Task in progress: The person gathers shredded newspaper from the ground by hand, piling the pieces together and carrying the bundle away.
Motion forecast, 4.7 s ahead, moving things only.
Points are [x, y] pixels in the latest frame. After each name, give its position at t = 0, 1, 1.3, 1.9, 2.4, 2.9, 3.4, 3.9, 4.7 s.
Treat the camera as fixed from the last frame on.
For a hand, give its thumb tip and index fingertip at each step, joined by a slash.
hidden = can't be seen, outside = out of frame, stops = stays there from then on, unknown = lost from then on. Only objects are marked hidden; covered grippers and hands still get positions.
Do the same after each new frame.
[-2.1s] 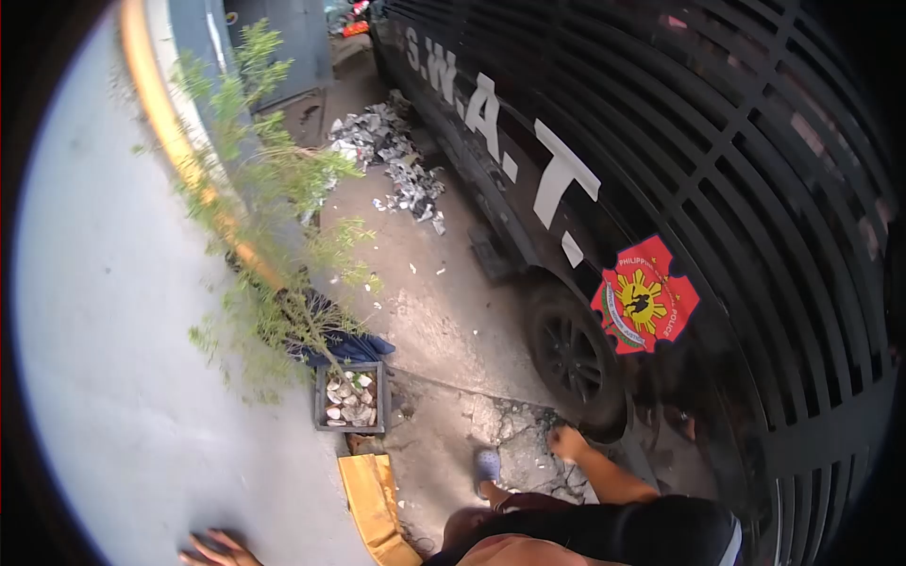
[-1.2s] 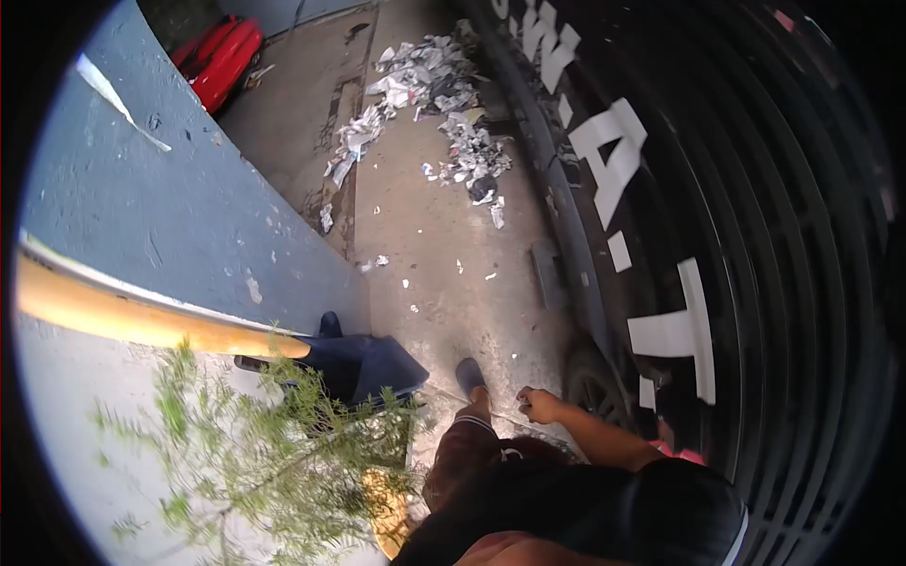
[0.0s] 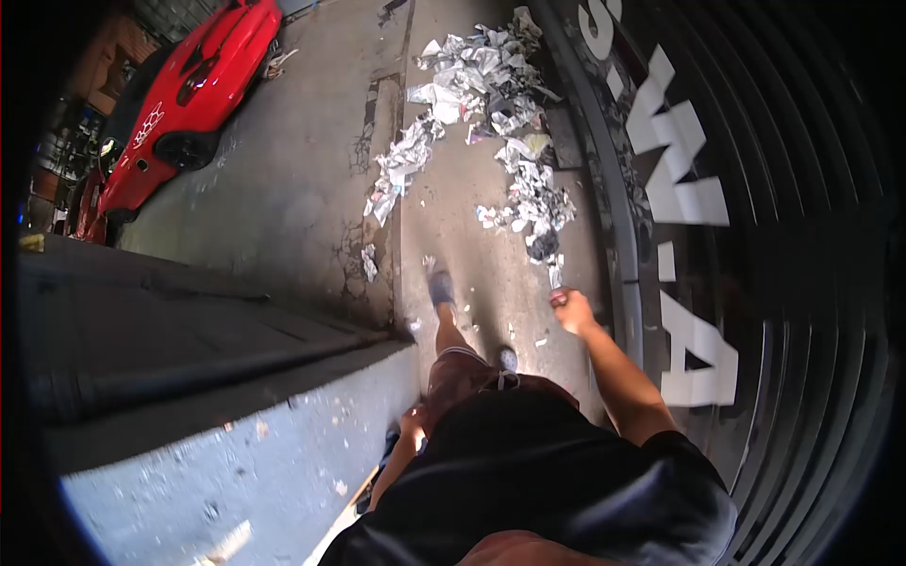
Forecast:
pile of shredded newspaper: [495, 113] [495, 113] [495, 113] [495, 113] [495, 113] [495, 113] [495, 113] [495, 113] [490, 168]
small crumpled newspaper scrap: [369, 262] [369, 262] [369, 262] [369, 262] [369, 262] [360, 263] [395, 188] [426, 135] hidden
left hand: [426, 407]/[426, 408] [387, 142]/[384, 147] [372, 176]/[370, 183] [377, 133]/[377, 149] [356, 229]/[357, 240] [361, 257]/[350, 267] [390, 182]/[391, 187] [433, 127]/[429, 130] [459, 139]/[449, 140]
right hand: [553, 303]/[550, 300] [563, 251]/[562, 253] [528, 135]/[524, 134] [477, 119]/[477, 121] [431, 140]/[421, 137] [395, 175]/[392, 178] [405, 144]/[408, 142] [440, 126]/[442, 122] [534, 177]/[535, 186]

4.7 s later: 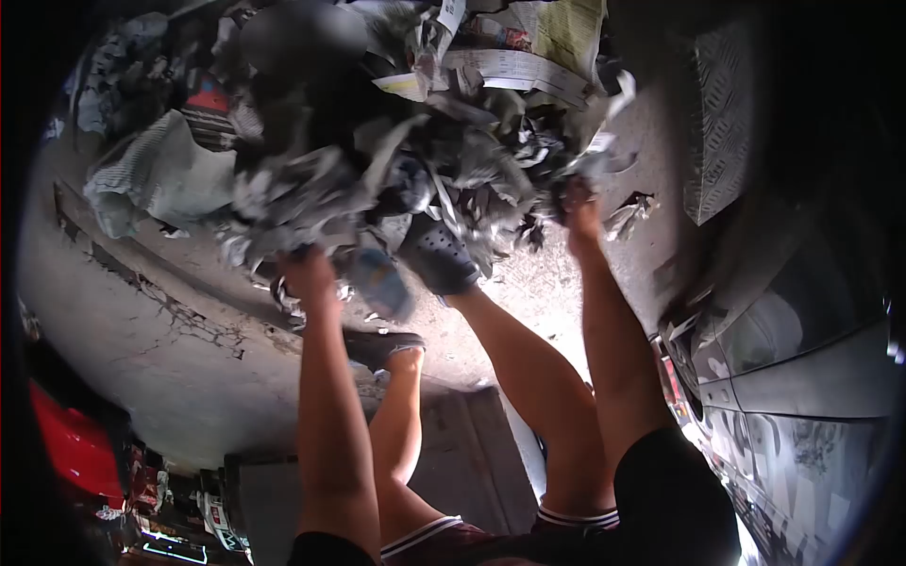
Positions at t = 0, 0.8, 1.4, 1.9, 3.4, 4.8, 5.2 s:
pile of shredded newspaper: [411, 134] outside hidden outside outside outside outside

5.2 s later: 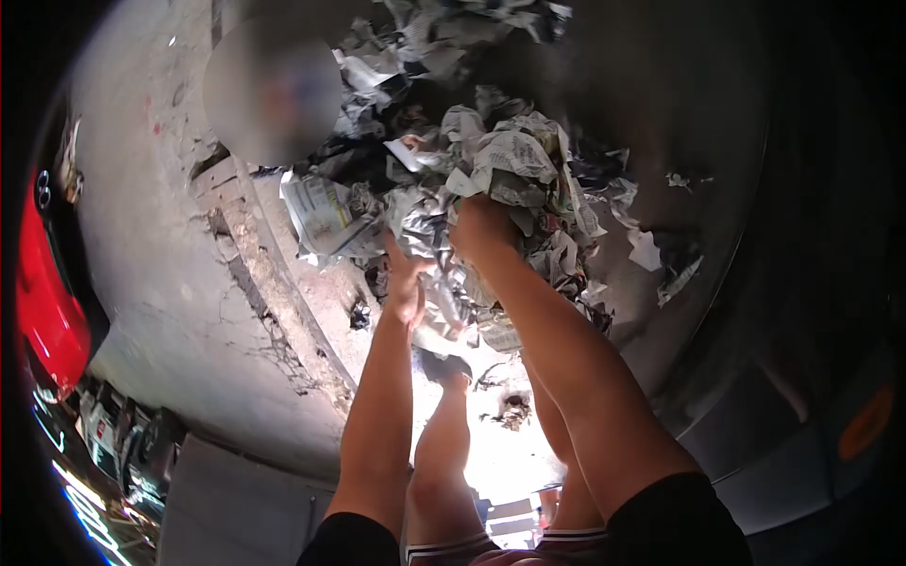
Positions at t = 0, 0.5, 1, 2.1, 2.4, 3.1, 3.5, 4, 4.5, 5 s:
pile of shredded newspaper: [460, 198] [467, 194] [411, 207] [446, 226] [435, 229] [443, 231] [445, 234] [459, 241] [452, 238] [405, 265]
small crumpled newspaper scrap: hidden hidden hidden [218, 141] [218, 141] [377, 173] hidden hidden hidden hidden
large crumpled newspaper wad: hidden hidden hidden [557, 66] [557, 66] [557, 66] [557, 66] [543, 69] [464, 282] hidden
left hand: [436, 263]/[401, 218] [483, 240]/[397, 227] [479, 236]/[402, 219] [351, 304]/[359, 302] [230, 135]/[193, 148] [389, 182]/[369, 158] [503, 289]/[496, 283] [494, 278]/[484, 264] [499, 270]/[493, 260] [395, 368]/[374, 359]
right hand: [450, 230]/[465, 209] [429, 37]/[438, 24] [319, 164]/[291, 141] [498, 248]/[509, 227] [487, 238]/[496, 219] [484, 247]/[491, 230] [488, 250]/[493, 231] [520, 105]/[520, 60] [486, 312]/[472, 241] [462, 276]/[477, 209]

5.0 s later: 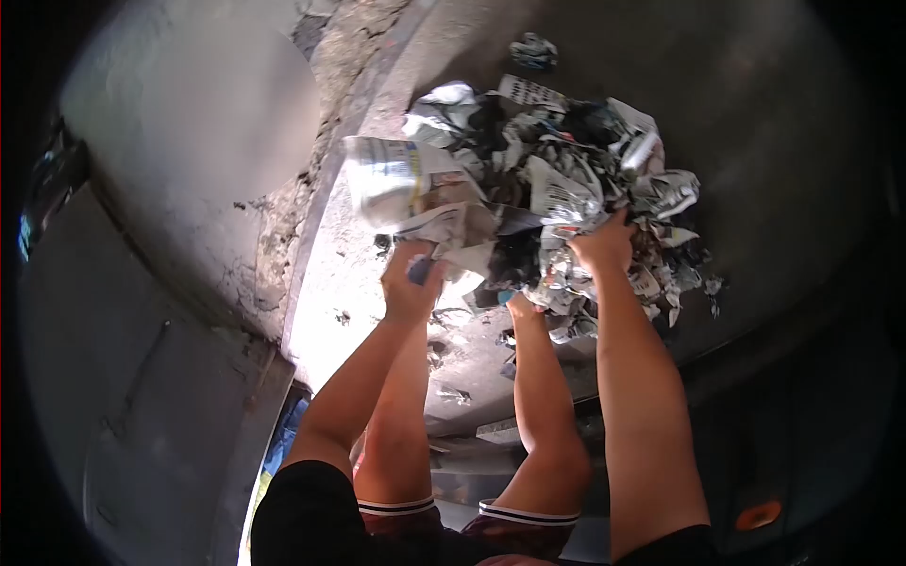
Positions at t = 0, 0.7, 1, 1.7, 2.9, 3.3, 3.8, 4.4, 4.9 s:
pile of shredded newspaper: [545, 191] [539, 185] [563, 199] [562, 207] [577, 219] stops
left hand: [446, 268]/[426, 243] [440, 180]/[447, 172] [496, 199]/[499, 188] [615, 297]/[601, 249] [495, 239]/[467, 211] [443, 215]/[434, 202] [463, 192]/[459, 168] [475, 214]/[438, 206] [471, 178]/[439, 157]
right hand: [573, 241]/[627, 208] [576, 232]/[628, 201] [582, 239]/[626, 205] [587, 244]/[638, 236] [598, 212]/[648, 213] stops

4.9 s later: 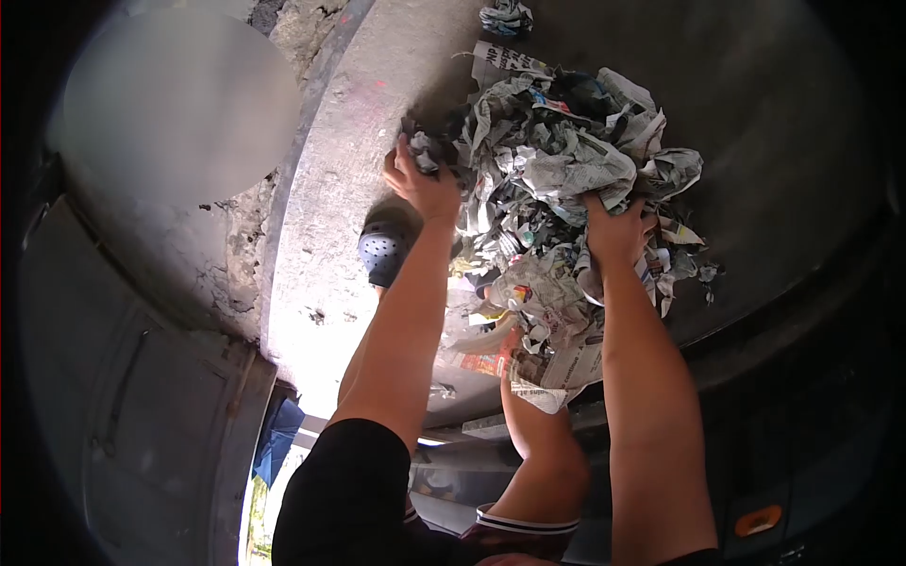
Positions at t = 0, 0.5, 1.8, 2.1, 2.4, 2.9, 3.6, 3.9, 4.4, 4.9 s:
pile of shredded newspaper: [563, 205] [565, 201] [574, 210] [576, 195] [597, 202] [593, 195] [574, 197] [593, 192] [567, 218] [566, 211]
small newspaper ball with blue print: [505, 18] [505, 18] [532, 42] [576, 208] [587, 212] hidden hidden hidden hidden hidden
small torn newspaper scrap: hidden hidden [708, 280] [708, 280] [708, 280] [708, 280] [708, 280] [708, 280] [708, 280] [689, 305]
left hand: [440, 160]/[403, 139] [484, 148]/[447, 117] [549, 52]/[527, 30] [603, 233]/[589, 196] [610, 228]/[592, 192] [581, 242]/[570, 186] [532, 216]/[498, 192] [635, 203]/[534, 210] [560, 133]/[495, 154] [565, 114]/[495, 129]
right hand: [584, 195]/[642, 197] [584, 194]/[641, 198] [586, 194]/[640, 199] [596, 217]/[631, 200] [682, 260]/[663, 236] [610, 197]/[639, 223] [616, 197]/[636, 210] [600, 202]/[631, 215] [699, 290]/[690, 277] [692, 302]/[701, 307]

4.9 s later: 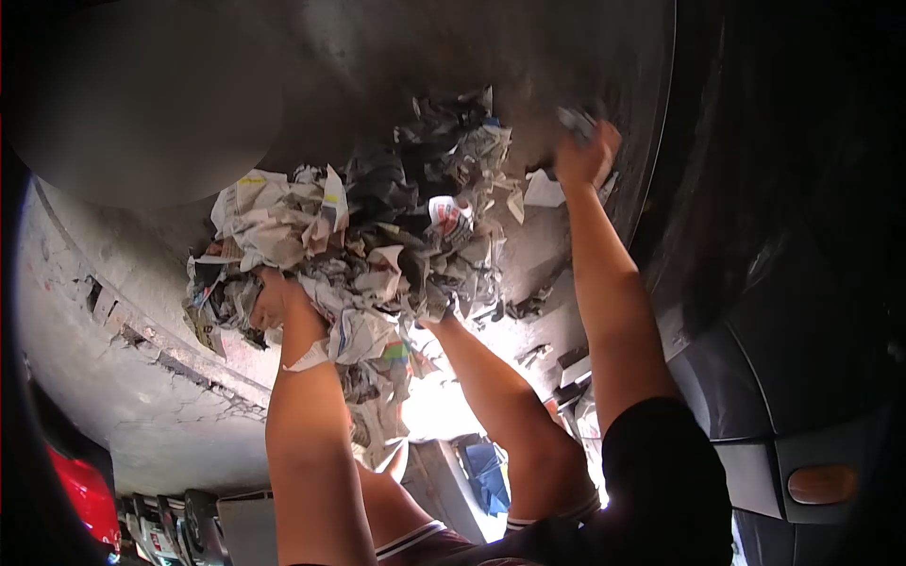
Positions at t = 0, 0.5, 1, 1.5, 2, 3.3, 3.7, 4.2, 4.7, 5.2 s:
pile of shredded newspaper: [361, 248] [365, 242] [375, 260] [400, 273] [391, 277] [391, 279] [402, 277] [392, 264] stops
small torn newspaper scrap: [580, 127] [563, 170] hidden hidden hidden hidden hidden hidden hidden hidden
crumpled bunch of newspaper scraps: hidden hidden [469, 369] [469, 369] [469, 369] [482, 328] [450, 306] [514, 297] [528, 273] [513, 269]
dark strip of paper: hidden hidden [525, 303] [525, 303] [525, 303] [525, 303] [525, 303] [525, 303] [558, 258] [539, 251]
left hand: [252, 246]/[256, 306] [261, 228]/[249, 281] [293, 248]/[268, 245] [413, 286]/[368, 264] [400, 279]/[328, 276] [387, 288]/[329, 287] [394, 291]/[331, 294] [380, 273]/[325, 283] [378, 274]/[322, 278] [373, 267]/[313, 274]
right hand: [568, 129]/[589, 117] [544, 161]/[573, 170] [335, 323]/[370, 273] [364, 291]/[375, 265] [477, 400]/[469, 399] [474, 341]/[514, 328] [447, 334]/[462, 324] [519, 314]/[532, 302] [554, 273]/[564, 278] [533, 276]/[535, 271]

